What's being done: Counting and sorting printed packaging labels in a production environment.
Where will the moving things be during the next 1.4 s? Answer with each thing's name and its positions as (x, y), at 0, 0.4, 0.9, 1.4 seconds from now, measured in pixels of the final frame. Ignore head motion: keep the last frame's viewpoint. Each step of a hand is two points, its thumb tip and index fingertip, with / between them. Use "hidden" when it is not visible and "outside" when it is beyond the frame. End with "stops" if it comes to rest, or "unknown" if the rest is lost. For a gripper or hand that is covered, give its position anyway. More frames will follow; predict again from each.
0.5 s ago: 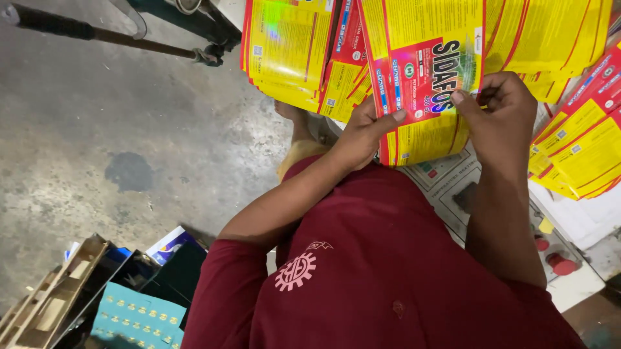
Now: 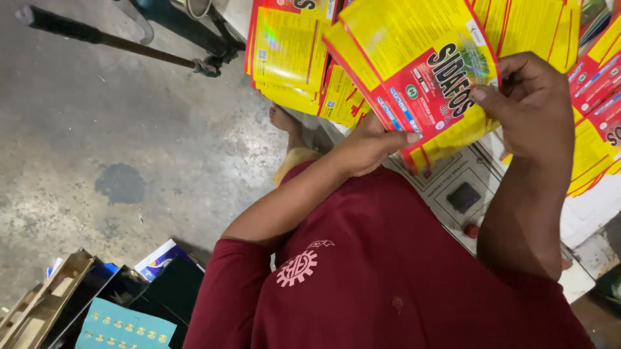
stack of yellow and red SIDAFOS labels: (419, 76) (399, 68) (386, 66) (371, 72)
left hand: (411, 138)/(421, 106) (411, 130)/(417, 105) (402, 127)/(407, 104) (379, 132)/(374, 96)
right hand: (476, 92)/(492, 79) (466, 76)/(480, 62) (454, 73)/(466, 58) (455, 64)/(449, 52)

